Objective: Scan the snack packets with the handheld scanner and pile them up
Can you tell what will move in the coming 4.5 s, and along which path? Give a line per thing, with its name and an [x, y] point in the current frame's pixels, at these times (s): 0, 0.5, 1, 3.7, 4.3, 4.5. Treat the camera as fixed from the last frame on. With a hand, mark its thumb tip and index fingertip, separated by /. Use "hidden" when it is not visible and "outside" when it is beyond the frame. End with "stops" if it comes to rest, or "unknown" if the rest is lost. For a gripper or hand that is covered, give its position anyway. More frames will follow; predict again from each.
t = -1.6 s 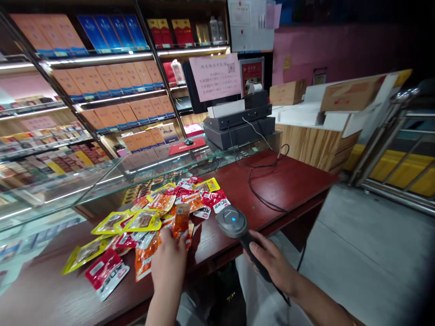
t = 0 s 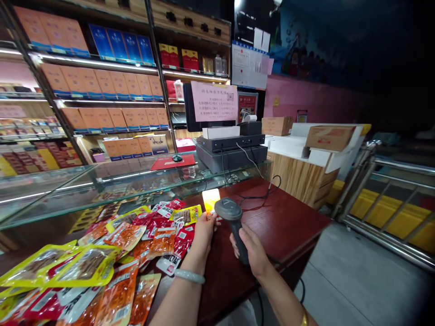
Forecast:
small orange snack packet: [211, 200] [222, 195] [217, 197] stops
red and white snack packet: hidden hidden hidden [180, 222] [180, 222] [198, 217]
left hand: [220, 211]/[215, 215] [219, 218]/[218, 205] [218, 223]/[213, 213] unknown
right hand: [239, 227]/[235, 237] [239, 228]/[235, 238] [239, 226]/[234, 235] [238, 234]/[234, 247] [236, 233]/[232, 244] [236, 233]/[232, 244]

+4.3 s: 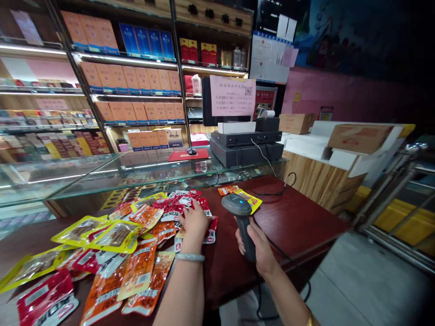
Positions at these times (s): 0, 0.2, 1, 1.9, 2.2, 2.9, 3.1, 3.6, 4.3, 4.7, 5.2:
red and white snack packet: [203, 206] [212, 204] [232, 191] [283, 216] stops
small orange snack packet: [188, 220] [188, 220] [188, 220] [207, 217] [207, 216] [207, 218] [206, 217] [211, 214] [214, 195] [255, 201] [255, 201]
red and white snack packet: [210, 230] [210, 230] [210, 230] [210, 230] [210, 230] [210, 230] [210, 230] [210, 230] [210, 230] [210, 230] [219, 226]
left hand: [212, 216]/[195, 201] [211, 212]/[209, 205] [224, 206]/[228, 198] [209, 218]/[198, 216] [200, 212]/[199, 207] [200, 209]/[198, 209] [193, 201]/[194, 204] [201, 202]/[200, 207] [200, 196]/[198, 204] [222, 208]/[219, 196] [210, 208]/[205, 211]

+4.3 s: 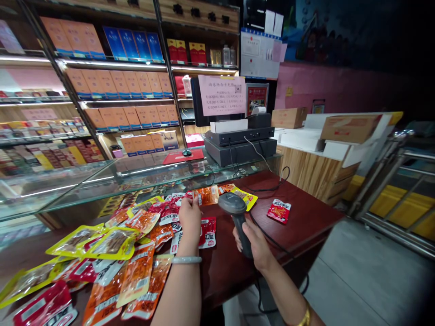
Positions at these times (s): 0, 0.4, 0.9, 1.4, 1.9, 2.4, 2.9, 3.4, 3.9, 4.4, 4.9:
gray handheld barcode scanner: [236, 211] [235, 211] [234, 212] [235, 211] [233, 213] [232, 214] [231, 214] [225, 217] [212, 173] [203, 190] [207, 189]
small orange snack packet: [206, 196] [244, 207] stops
red and white snack packet: [208, 233] [208, 233] [211, 227] [204, 199] [208, 197] [209, 196] [260, 214] stops
small red snack packet: hidden hidden hidden [199, 242] [199, 242] [199, 242] [199, 242] [191, 243] [184, 191] [183, 184] [184, 187]
left hand: [196, 197]/[194, 205] [219, 208]/[215, 196] [207, 209]/[202, 212] [195, 196]/[191, 198] [211, 204]/[204, 196] [211, 202]/[201, 198] [218, 202]/[215, 196] [184, 249]/[183, 230] [186, 197]/[183, 198] [191, 195]/[186, 193] [191, 194]/[187, 196]
right hand: [242, 222]/[239, 232] [242, 222]/[238, 231] [243, 222]/[239, 233] [242, 222]/[239, 231] [241, 223]/[238, 234] [240, 225]/[238, 235] [239, 225]/[235, 233] [233, 227]/[232, 234] [216, 177]/[217, 187] [205, 208]/[206, 198] [208, 204]/[210, 202]

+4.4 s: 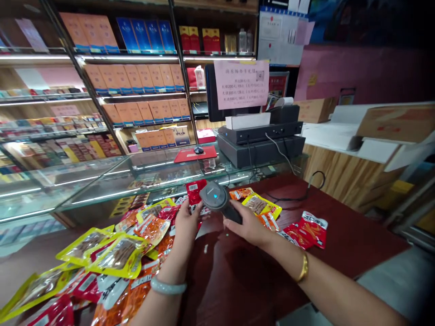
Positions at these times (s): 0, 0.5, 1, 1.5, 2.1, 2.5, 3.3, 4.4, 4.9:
gray handheld barcode scanner: [220, 200] [224, 198] [223, 201] [223, 201] [223, 201] [222, 202] [224, 198] [227, 210] [228, 207]
small red snack packet: [196, 192] [197, 194] [202, 203] [204, 205] [208, 212] [201, 206] hidden [222, 236] [213, 241]
left hand: [205, 203]/[199, 199] [205, 203]/[200, 202] [220, 226]/[220, 208] [215, 222]/[209, 214] [207, 217]/[205, 213] [202, 214]/[194, 211] unknown
right hand: [222, 223]/[223, 210] [226, 219]/[228, 214] [225, 220]/[225, 215] [225, 220]/[226, 215] [226, 219]/[227, 215] [225, 221]/[227, 217] [232, 209]/[229, 213] [224, 217]/[226, 218] [226, 216]/[224, 215]

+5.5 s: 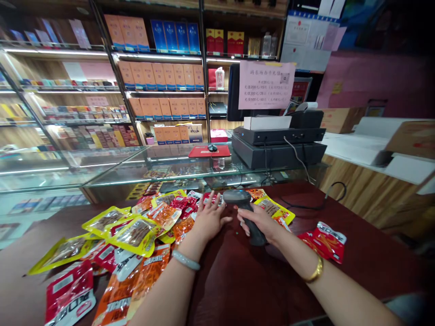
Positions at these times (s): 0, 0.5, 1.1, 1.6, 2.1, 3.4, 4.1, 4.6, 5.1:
gray handheld barcode scanner: [241, 203] [241, 201] [242, 202] [244, 202] [242, 202] hidden [238, 217] [260, 254] [231, 287]
small red snack packet: [212, 199] [213, 202] [241, 196] stops
small red snack packet: hidden hidden [218, 220] [225, 221] hidden [253, 213] stops
small red snack packet: hidden hidden hidden hidden [216, 223] [208, 215] [212, 205] [234, 220] [234, 220]
left hand: [229, 216]/[225, 201] [226, 217]/[225, 213] [225, 217]/[225, 209] [230, 221]/[213, 215] unknown

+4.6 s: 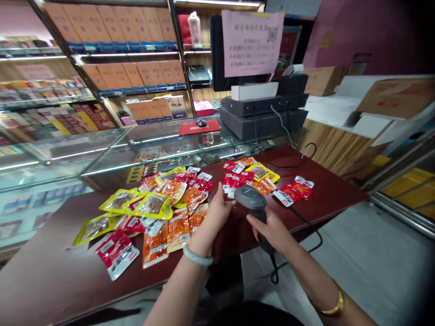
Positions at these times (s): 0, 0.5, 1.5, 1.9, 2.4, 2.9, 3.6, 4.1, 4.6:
gray handheld barcode scanner: [253, 203] [235, 225] [237, 235] [235, 240] [231, 244] [248, 229] [242, 235] [245, 230] hidden
long orange snack packet: [178, 228] [178, 228] [180, 223] [178, 210] [187, 213] [252, 190] stops
small orange snack packet: [198, 218] [198, 218] [198, 218] [198, 218] [198, 218] [198, 218] [210, 219] [216, 213] [238, 186]
left hand: [234, 202]/[226, 187] [182, 238]/[164, 227] [180, 222]/[173, 219] [173, 215]/[170, 223] [180, 214]/[180, 219] [221, 191]/[217, 187] [208, 230]/[198, 227] [212, 227]/[204, 222] [234, 196]/[225, 185]
right hand: [244, 217]/[251, 218] [230, 243]/[235, 241] [233, 253]/[234, 248] [231, 261]/[226, 248] [228, 267]/[222, 256] [243, 247]/[244, 244] [238, 253]/[238, 248] [238, 250]/[244, 252] unknown

